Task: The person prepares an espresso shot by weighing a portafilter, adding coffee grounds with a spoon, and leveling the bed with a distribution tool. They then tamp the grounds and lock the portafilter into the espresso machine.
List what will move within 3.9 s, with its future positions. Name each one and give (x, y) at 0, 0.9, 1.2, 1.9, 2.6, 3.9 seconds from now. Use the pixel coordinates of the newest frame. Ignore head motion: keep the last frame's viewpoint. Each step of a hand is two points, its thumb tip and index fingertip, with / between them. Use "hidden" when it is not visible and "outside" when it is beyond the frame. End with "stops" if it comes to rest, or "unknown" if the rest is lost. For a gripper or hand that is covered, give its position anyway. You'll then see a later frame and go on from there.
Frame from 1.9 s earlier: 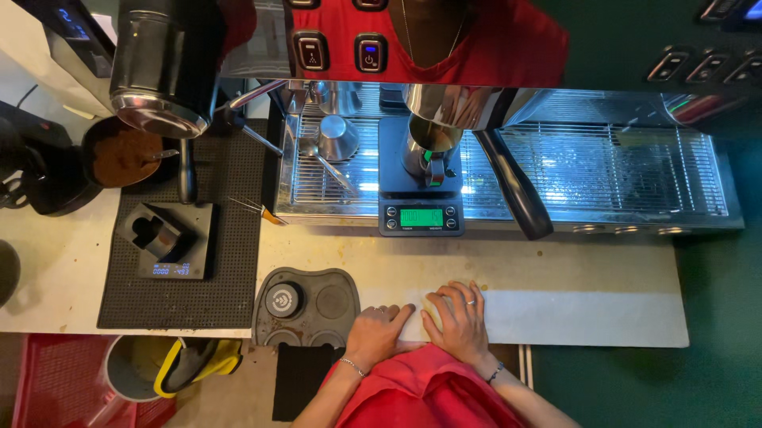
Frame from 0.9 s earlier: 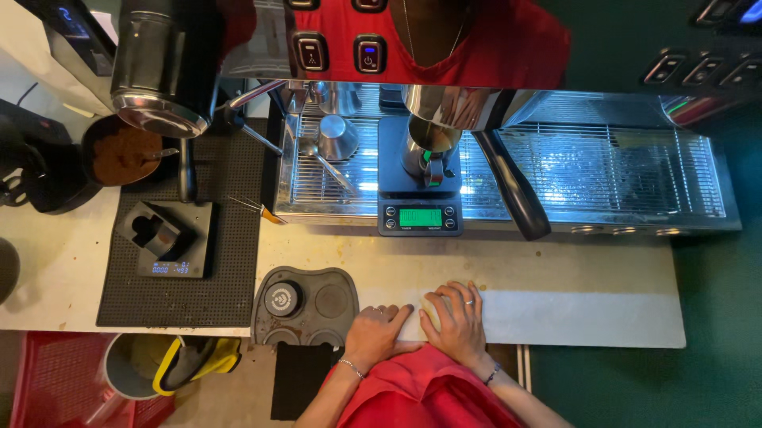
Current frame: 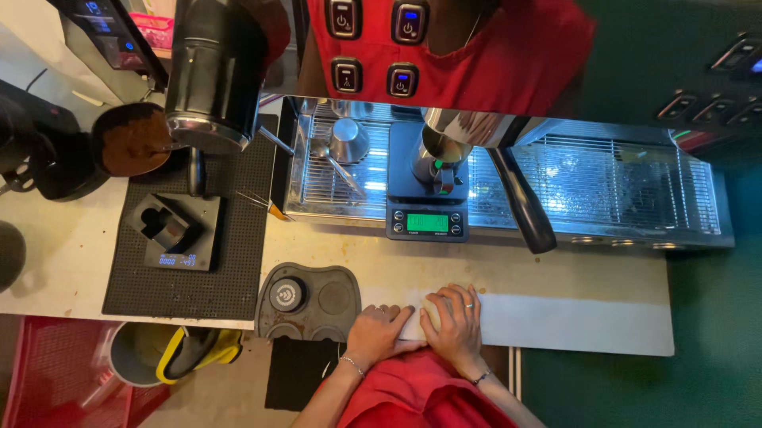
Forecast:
right hand: (424, 308)/(429, 299) (426, 309)/(430, 302) (426, 309)/(432, 303) (433, 309)/(433, 305) (433, 309)/(433, 304) (622, 268)/(630, 263)

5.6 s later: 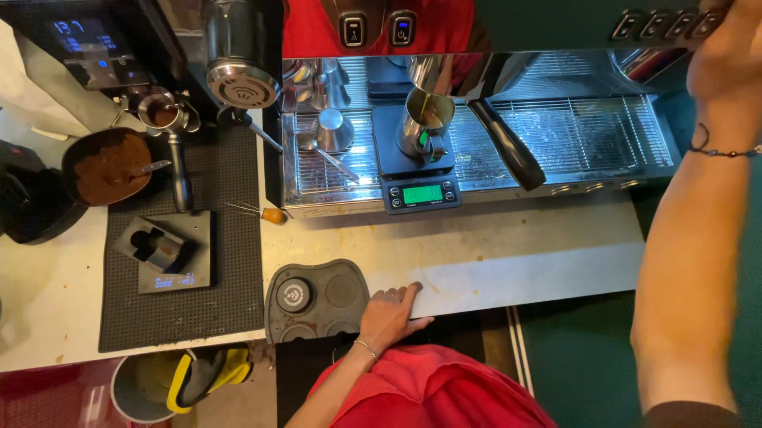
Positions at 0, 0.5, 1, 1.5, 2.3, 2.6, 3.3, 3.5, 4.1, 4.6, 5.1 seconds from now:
left hand: (429, 320)/(419, 289) (429, 320)/(418, 294) (430, 320)/(416, 295) (431, 319)/(412, 294) (430, 318)/(418, 295) (431, 319)/(416, 294) (432, 318)/(415, 292) (433, 319)/(414, 292) (434, 318)/(415, 294) (430, 312)/(415, 296) (389, 225)/(366, 198)

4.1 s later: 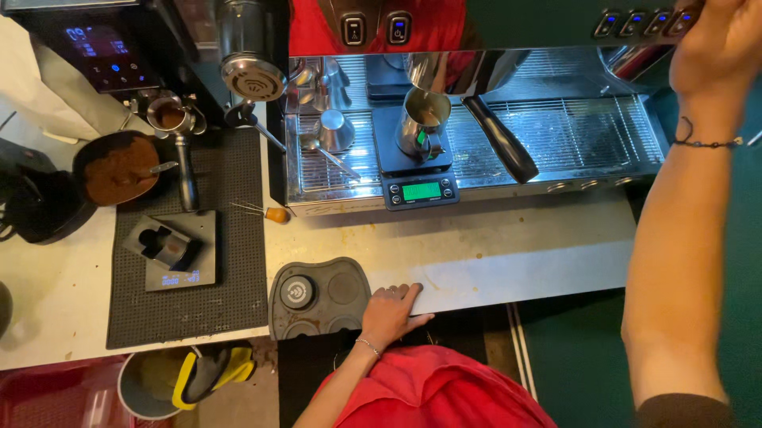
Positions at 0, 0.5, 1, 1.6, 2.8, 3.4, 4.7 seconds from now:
black scale with green display: (416, 169) (416, 169) (416, 169) (419, 172) (476, 166) (512, 158) (512, 158)
small steel pitcher with green tag: (424, 121) (424, 121) (424, 121) (424, 121) (501, 114) (527, 114) (527, 114)
black-handled spouted portafilter: (485, 119) (485, 119) (485, 119) (485, 119) (485, 119) (485, 119) (401, 100)
left hand: (433, 315)/(414, 291) (428, 308)/(414, 293) (388, 222)/(365, 196) (392, 213)/(378, 186) (464, 205)/(448, 176) (486, 216)/(470, 187) (293, 286)/(305, 280)
right hand: outside (717, 49)/(726, 33) (454, 181)/(460, 150) (451, 183)/(451, 152) (519, 178)/(517, 161) (598, 167)/(587, 180) (391, 99)/(394, 91)

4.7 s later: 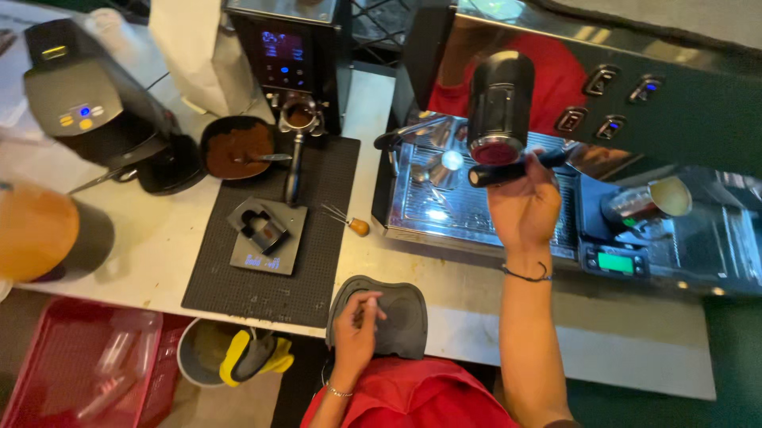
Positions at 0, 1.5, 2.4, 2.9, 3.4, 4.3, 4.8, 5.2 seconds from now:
black-handled spouted portafilter: (536, 163) (432, 237) (216, 355) (234, 353) (243, 356) (224, 355) (228, 366) (234, 393)
yellow and grey cloth: (255, 355) (247, 361) outside outside outside (160, 378) (169, 376) (201, 380)
left hand: (373, 303)/(382, 300) (234, 364)/(228, 361) outside outside outside (151, 380)/(136, 356) (159, 412)/(154, 381) (181, 385)/(199, 373)
right hand: (529, 161)/(536, 155) (427, 278)/(427, 264) (236, 365)/(238, 368) (252, 368)/(261, 352) (262, 363)/(270, 354) (248, 375)/(251, 376) (254, 378)/(257, 385) (255, 401)/(256, 407)

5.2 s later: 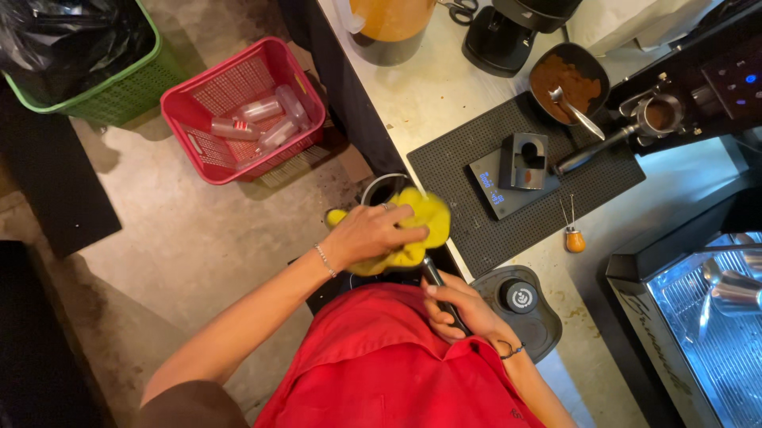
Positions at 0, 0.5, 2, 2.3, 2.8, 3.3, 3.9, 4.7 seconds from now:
black-handled spouted portafilter: (430, 270) (420, 248) (526, 309) (549, 308) (561, 319) (563, 331) stops
black-handled steel portafilter: (626, 131) (626, 131) (626, 131) (626, 131) (626, 131) (626, 131) (629, 131) (575, 185)
yellow and grey cloth: (402, 231) (386, 272) (384, 233) stops
left hand: (407, 226)/(425, 232) (387, 207)/(387, 192) (536, 338)/(519, 268) (488, 286)/(491, 307) (496, 295)/(501, 309) (556, 254)/(568, 228) (476, 171)/(473, 155) (476, 172)/(475, 158)
right hand: (429, 288)/(425, 292) (427, 277)/(426, 280) (557, 350)/(541, 347) (558, 346)/(560, 339) (570, 350)/(590, 342) (565, 280)/(523, 246) (618, 131)/(596, 145) (577, 198)/(555, 210)

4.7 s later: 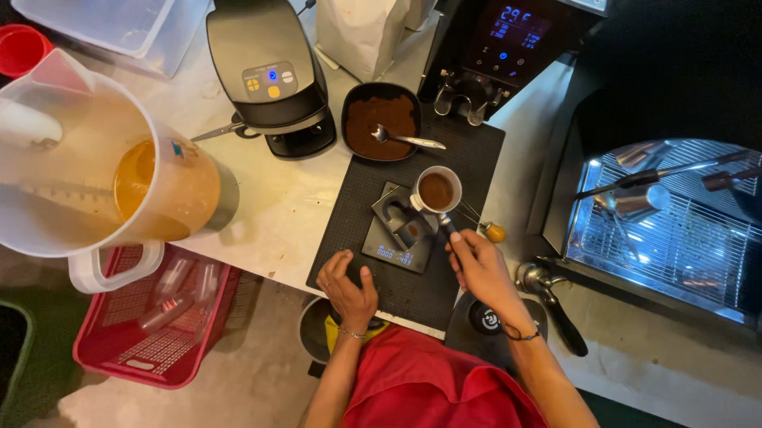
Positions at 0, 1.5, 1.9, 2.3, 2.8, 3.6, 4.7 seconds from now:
black-handled steel portafilter: (446, 222) (423, 242) stops
metal spoon: (408, 139) (407, 128) (408, 126) (417, 125) (444, 166) (444, 198) (453, 154)
right hand: (456, 234)/(448, 254) (412, 133)/(409, 124) (422, 121)/(417, 118) (430, 120)/(427, 121) (470, 154)/(465, 152) (475, 192)/(469, 186) (485, 153)/(480, 148)

